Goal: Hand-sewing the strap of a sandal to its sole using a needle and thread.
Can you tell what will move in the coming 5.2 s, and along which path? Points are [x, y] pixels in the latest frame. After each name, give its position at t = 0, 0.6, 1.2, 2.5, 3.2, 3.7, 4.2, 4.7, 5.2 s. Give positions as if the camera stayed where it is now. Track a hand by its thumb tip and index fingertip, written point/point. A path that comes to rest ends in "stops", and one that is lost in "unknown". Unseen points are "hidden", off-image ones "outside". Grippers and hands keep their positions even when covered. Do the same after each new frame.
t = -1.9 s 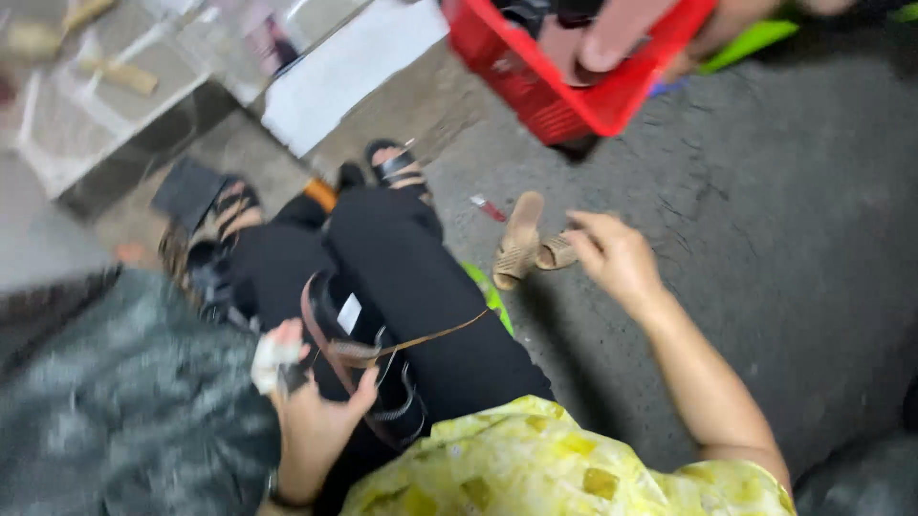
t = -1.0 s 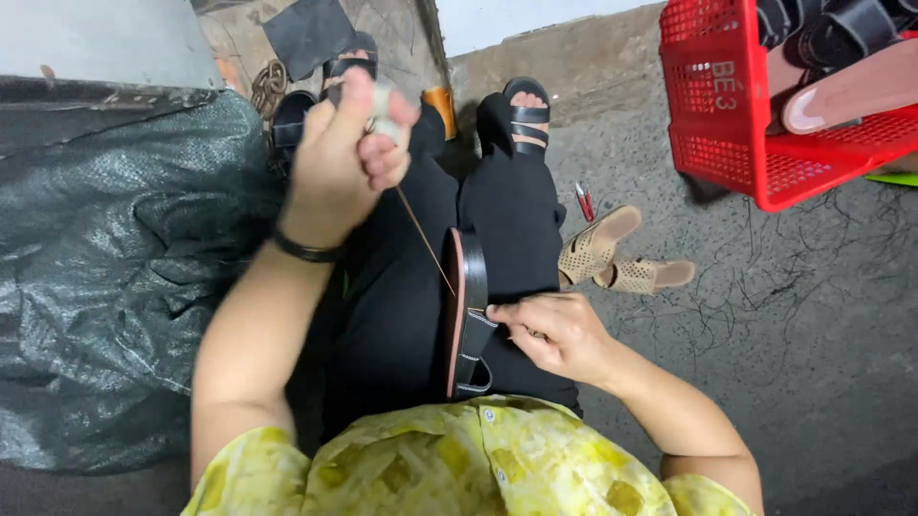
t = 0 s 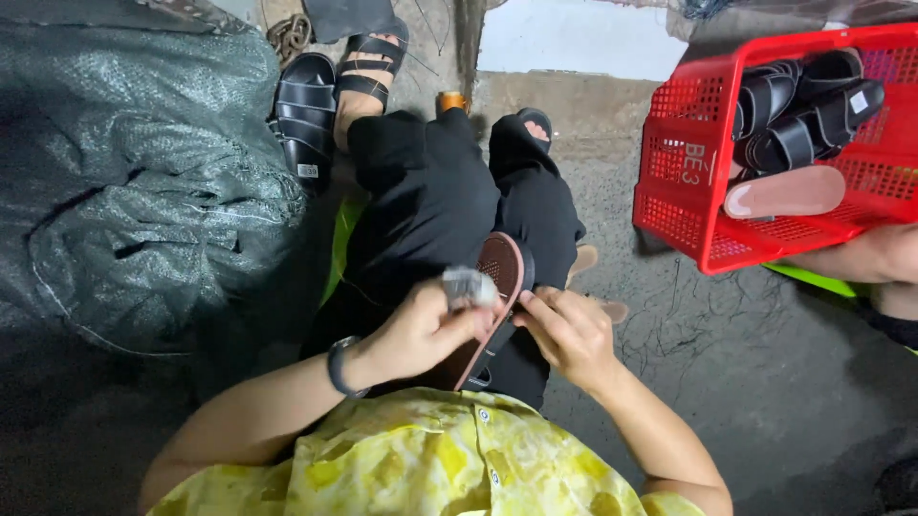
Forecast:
black sandal with brown sole: [492, 304] [494, 300] [501, 307] [482, 316] [494, 316] [514, 300] [497, 304] [508, 307] [508, 304]
sewing awl needle: [519, 301] [528, 304] [563, 299] [519, 297] [520, 293] [542, 301] [670, 239] [565, 322] [535, 280]
orange sewing thread: [503, 315] [508, 312] [524, 304] [489, 293] [495, 297] [527, 309] [535, 285] [515, 252] [495, 272]
left hand: [488, 323]/[491, 315] [497, 328]/[481, 337] [494, 308]/[457, 311] [504, 309]/[502, 256] [494, 312]/[492, 292] [525, 324]/[502, 328] [499, 301]/[451, 287] [535, 146]/[544, 189] [499, 275]/[501, 233]
right hand: [520, 312]/[522, 291] [548, 320]/[526, 305] [582, 321]/[587, 272] [530, 295]/[522, 271] [539, 313]/[530, 291] [565, 315]/[547, 298] [688, 280]/[683, 266] [549, 306]/[535, 305] [554, 288]/[536, 273]

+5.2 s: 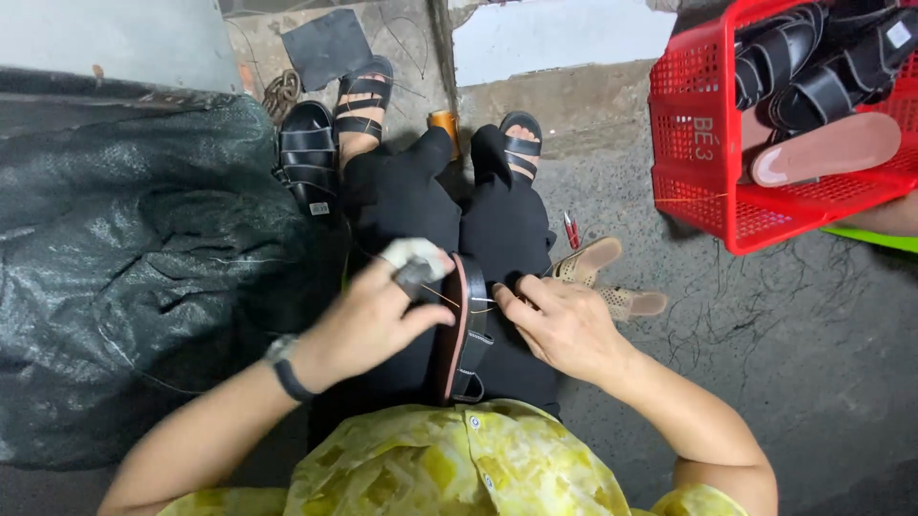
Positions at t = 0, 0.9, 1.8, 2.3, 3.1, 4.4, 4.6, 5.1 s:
sewing awl needle: [493, 301] [481, 309] [508, 321] [523, 328] [517, 283] [520, 330] [505, 297] [671, 198]
orange sewing thread: [445, 300] [470, 333] [520, 297] [491, 316] [439, 290] [506, 304] [489, 314] [520, 290]
left hand: [450, 302]/[447, 260] [455, 314]/[452, 300] [485, 346]/[473, 337] [456, 316]/[455, 324] [453, 306]/[440, 257] [479, 317]/[488, 305] [484, 327]/[465, 336] [488, 337]/[489, 325]
right hand: [511, 308]/[496, 293] [498, 321]/[492, 299] [852, 202]/[904, 178] [511, 324]/[502, 298] [516, 291]/[482, 280] [566, 330]/[533, 317] [529, 310]/[513, 304] [681, 213]/[686, 182]

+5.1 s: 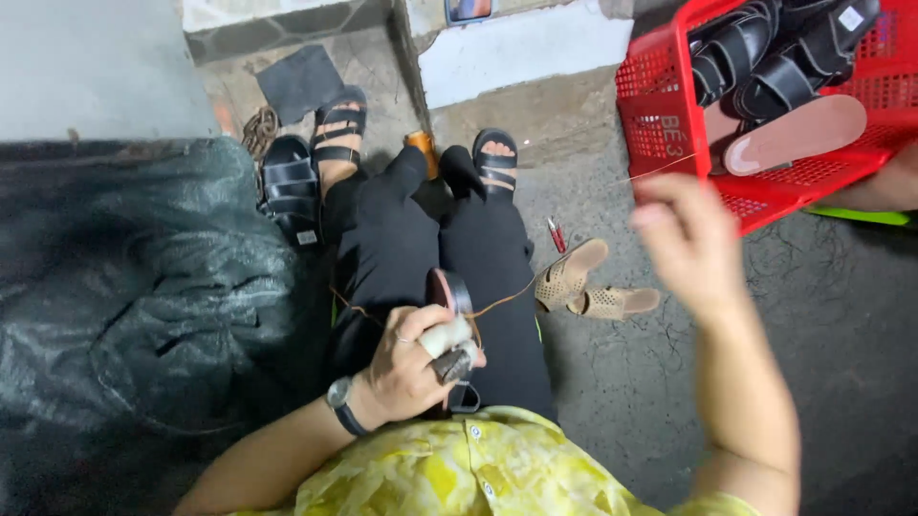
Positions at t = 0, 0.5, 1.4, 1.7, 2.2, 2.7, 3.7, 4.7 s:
black sandal with brown sole: [455, 335] [450, 312] [443, 266] [442, 263] [469, 356] [478, 427] [400, 305] [471, 358]
sewing awl needle: [638, 198] [552, 128] [462, 55] [462, 46] [487, 154] [534, 364] hidden [540, 391]
orange sewing thread: [499, 301] [511, 275] [510, 273] [507, 271] [521, 316] [496, 356] [476, 323] [493, 375]
left hand: [472, 351]/[470, 339] [477, 316]/[482, 286] [489, 306]/[483, 301] [488, 304]/[486, 296] [494, 328]/[495, 306] [484, 381]/[474, 368] [404, 327]/[384, 289] [463, 387]/[459, 376]
right hand: [650, 212]/[651, 181] [490, 83]/[495, 37] [464, 70]/[475, 13] [467, 69]/[473, 5] [534, 231]/[531, 203] [514, 369]/[503, 355] [633, 309]/[632, 290] [520, 387]/[512, 379]

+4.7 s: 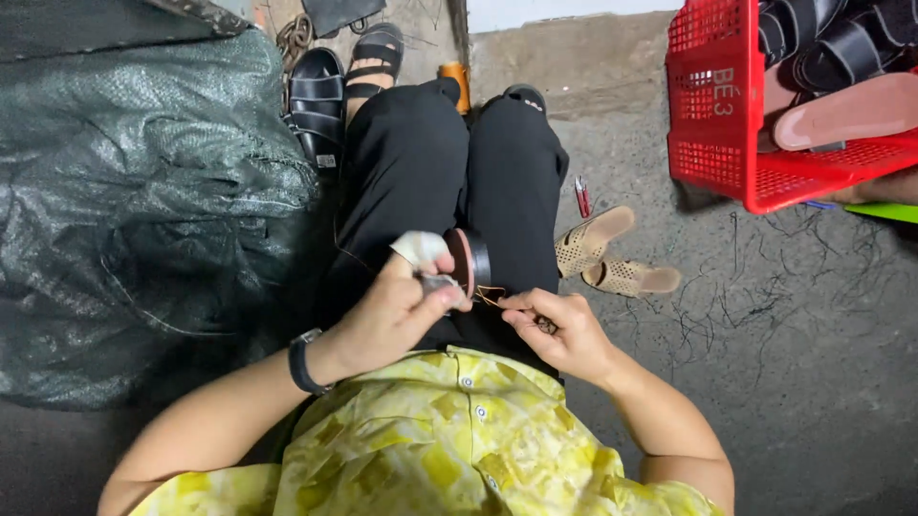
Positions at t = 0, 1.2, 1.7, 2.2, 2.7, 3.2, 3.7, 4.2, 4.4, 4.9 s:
black sandal with brown sole: [466, 272] [445, 301] [439, 289] [435, 295] [446, 298] [446, 285] [440, 292] [450, 296] [449, 287] [445, 315]
sewing awl needle: [531, 317] [472, 308] [481, 302] [539, 286] [476, 305] [476, 292] [477, 299] [491, 316] [497, 322] [511, 339]
orange sewing thread: [486, 295] [369, 274] [324, 307] [473, 309] [451, 320] [336, 298] [460, 308] [493, 307] [504, 298] [472, 301]
left hand: [457, 296]/[455, 291] [453, 330]/[440, 285] [433, 339]/[437, 340] [424, 309]/[422, 298] [451, 321]/[444, 281] [451, 338]/[440, 333] [465, 306]/[447, 313] [463, 339]/[452, 339] [460, 339]/[443, 311] [451, 270]/[445, 309]
right hand: [512, 313]/[505, 306] [495, 312]/[469, 293] [484, 313]/[478, 289] [562, 308]/[520, 284] [500, 312]/[470, 295] [484, 303]/[482, 287] [522, 303]/[486, 287] [606, 300]/[586, 280] [775, 197]/[788, 205] [495, 325]/[492, 331]

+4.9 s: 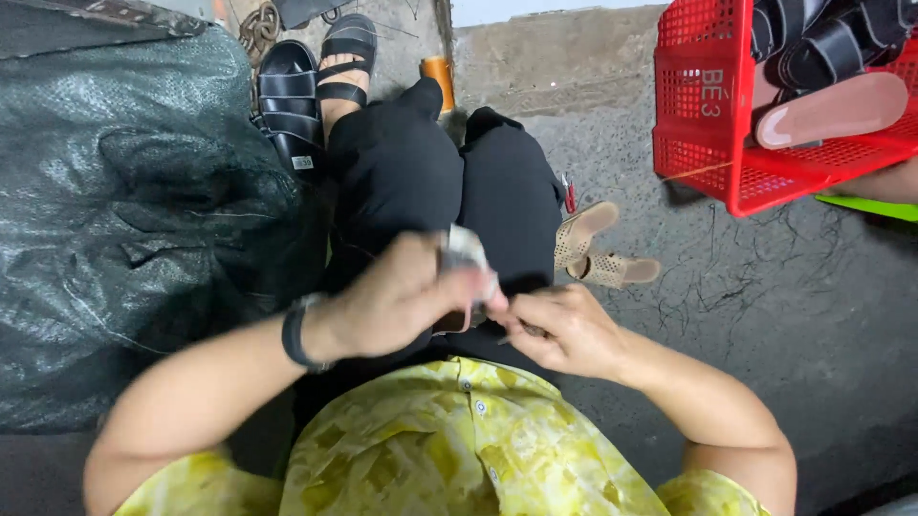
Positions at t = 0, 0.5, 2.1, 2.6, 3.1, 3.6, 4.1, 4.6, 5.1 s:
black sandal with brown sole: [459, 308] [455, 285] [466, 268] [465, 291] [461, 284] [484, 301] [473, 254] [482, 244] [488, 263]
sewing awl needle: [522, 333] [509, 279] hidden [523, 315] [514, 269] [511, 329] [491, 304] [501, 306] [517, 325]
orange sewing thread: [481, 287] [445, 290] [528, 266] [509, 276] [489, 287] [303, 315] [466, 315] [477, 303] [495, 335]
left hand: [481, 268]/[468, 309] [470, 310]/[459, 260] [464, 313]/[432, 285] [460, 235]/[494, 253] [460, 307]/[457, 249] [508, 357]/[498, 299] [473, 327]/[442, 317] [478, 323]/[473, 294] [490, 352]/[480, 349]
right hand: [505, 316]/[502, 322] [523, 292]/[482, 282] unknown

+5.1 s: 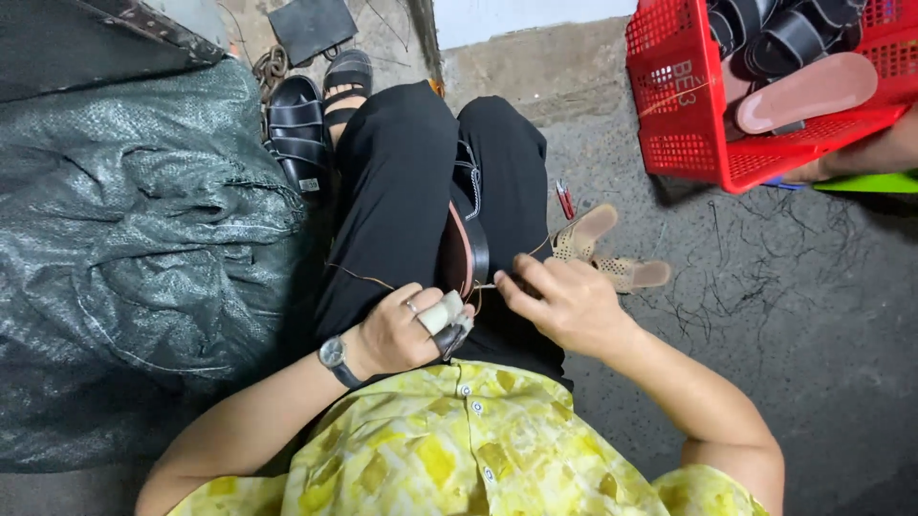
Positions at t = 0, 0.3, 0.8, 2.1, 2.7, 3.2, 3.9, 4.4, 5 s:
sewing awl needle: [496, 285] [500, 295] [506, 310] [495, 294] [502, 320] [518, 302] [593, 264] [503, 317] [503, 296]
orange sewing thread: [478, 298] [500, 276] [678, 145] [509, 265] [503, 271] [488, 289] [497, 288] [473, 308] [441, 296]
left hand: [475, 316]/[465, 315] [472, 317]/[458, 299] [469, 232]/[496, 236] [469, 349]/[468, 345] [483, 319]/[458, 328] [456, 324]/[441, 329] [460, 330]/[438, 337] [463, 312]/[441, 284] [428, 293]/[425, 261]
right hand: [525, 298]/[498, 283] [874, 219]/[863, 213] [500, 283]/[488, 252] [496, 304]/[494, 287] [543, 320]/[501, 306] [555, 297]/[536, 291] [624, 285]/[617, 259] [498, 318]/[495, 318] [500, 309]/[482, 286]

